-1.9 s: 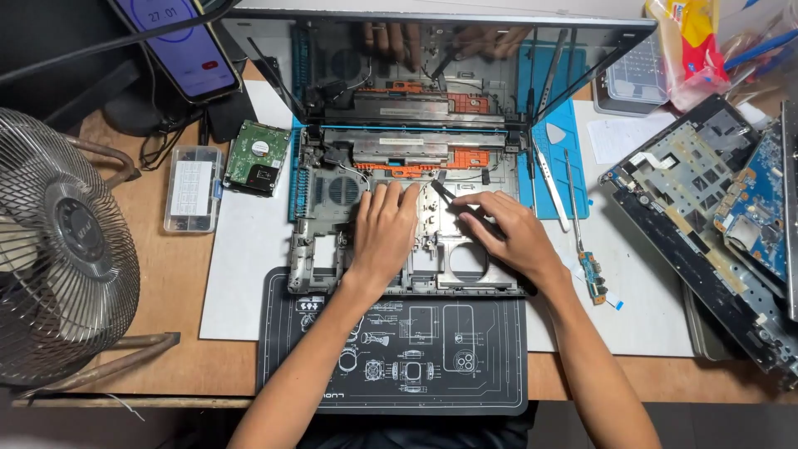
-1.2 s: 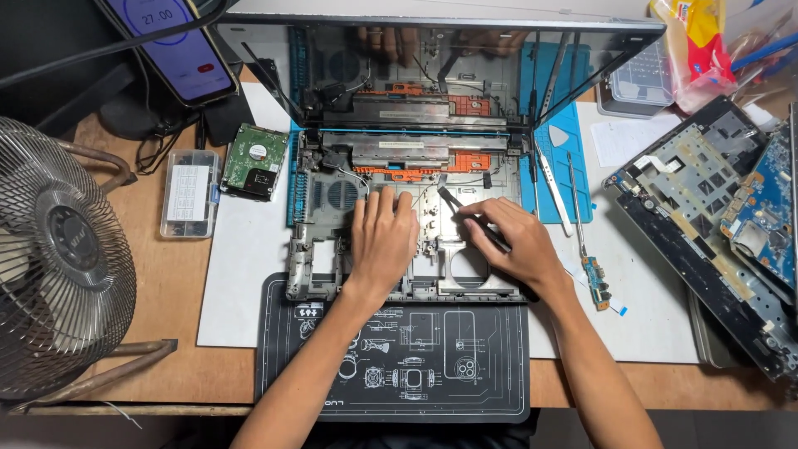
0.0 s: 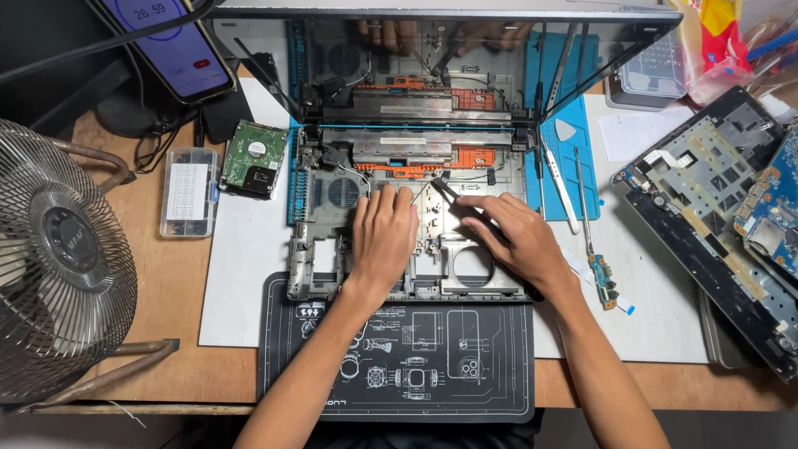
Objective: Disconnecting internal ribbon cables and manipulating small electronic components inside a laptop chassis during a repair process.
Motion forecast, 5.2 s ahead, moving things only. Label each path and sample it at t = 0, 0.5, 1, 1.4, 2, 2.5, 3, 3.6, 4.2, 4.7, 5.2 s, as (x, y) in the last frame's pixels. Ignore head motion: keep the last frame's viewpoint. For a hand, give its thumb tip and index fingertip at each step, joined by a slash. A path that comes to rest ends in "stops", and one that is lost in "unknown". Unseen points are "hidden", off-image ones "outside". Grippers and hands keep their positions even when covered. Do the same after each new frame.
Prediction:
left hand: (410, 208)/(408, 205) (407, 210)/(417, 198) (408, 209)/(413, 198) (402, 220)/(410, 206) (404, 209)/(409, 204) (421, 200)/(423, 198) (424, 204)/(430, 200) (414, 210)/(422, 206) (416, 215)/(420, 211) (415, 218)/(421, 222) (419, 213)/(419, 213)
right hand: (462, 220)/(456, 203) (460, 219)/(453, 200) (468, 214)/(461, 203) (469, 213)/(463, 204) (469, 213)/(464, 204) (466, 212)/(461, 203) (466, 214)/(460, 203) (464, 214)/(458, 203) (469, 213)/(465, 205) (470, 214)/(465, 206) (473, 213)/(472, 208)

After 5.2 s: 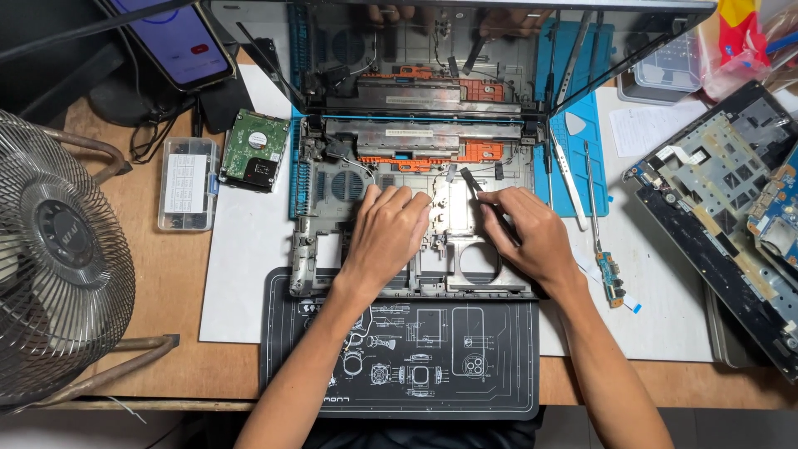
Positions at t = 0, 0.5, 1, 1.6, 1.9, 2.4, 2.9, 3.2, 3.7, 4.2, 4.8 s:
black flat pry tool: (491, 208) (488, 207) (513, 208) outside outside (464, 23) hidden hidden hidden hidden hidden
left hand: (427, 208)/(426, 208) (429, 211)/(425, 204) (428, 211)/(423, 214) (410, 216)/(418, 201) (404, 216)/(417, 199) (402, 224)/(418, 206) stops
right hand: (482, 209)/(481, 204) (484, 209)/(478, 202) (493, 202)/(495, 201) outside outside (449, 14)/outside outside outside outside outside outside

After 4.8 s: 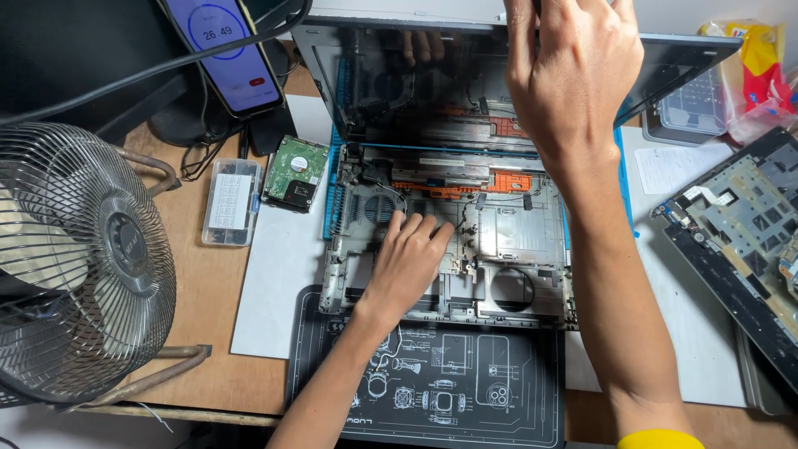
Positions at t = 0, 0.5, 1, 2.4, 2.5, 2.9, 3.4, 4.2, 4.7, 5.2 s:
black flat pry tool: hidden hidden (651, 78) (519, 242) (519, 242) (519, 240) (519, 239) (519, 241) (524, 232) (555, 229)
left hand: (433, 249)/(449, 231) (432, 249)/(449, 230) (429, 255)/(443, 241) (440, 248)/(453, 241) (440, 248)/(453, 240) (445, 245)/(453, 238) (450, 241)/(454, 240) (460, 242)/(456, 246) stops
right hand: outside outside (621, 90)/(589, 6) (511, 241)/(501, 233) (512, 241)/(502, 234) (511, 240)/(502, 233) (510, 241)/(503, 233) (512, 239)/(500, 229) (541, 228)/(531, 222) (549, 229)/(554, 223)

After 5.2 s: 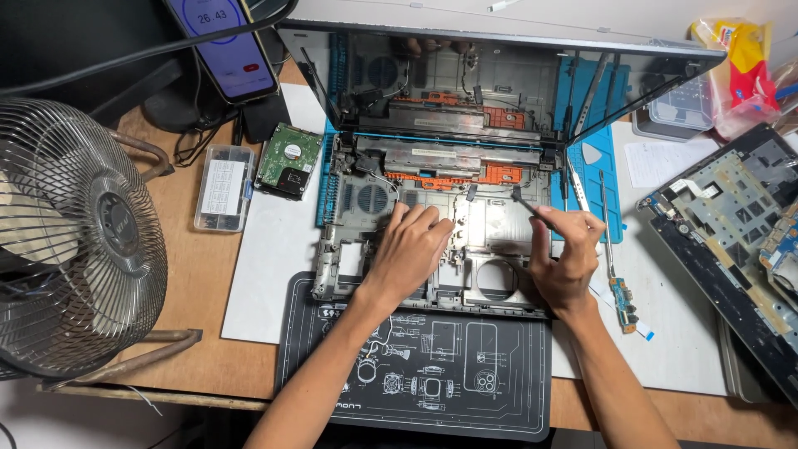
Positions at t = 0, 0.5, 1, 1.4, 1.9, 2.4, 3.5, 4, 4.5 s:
black flat pry tool: (541, 217) (540, 213) (519, 220) (518, 238) (505, 241) (503, 242) (493, 246) stops
right hand: (535, 217)/(540, 211) (546, 222)/(527, 211) (510, 231)/(506, 224) (507, 234)/(503, 224) (496, 239)/(490, 231) (492, 242)/(489, 236) (485, 249)/(482, 243) stops

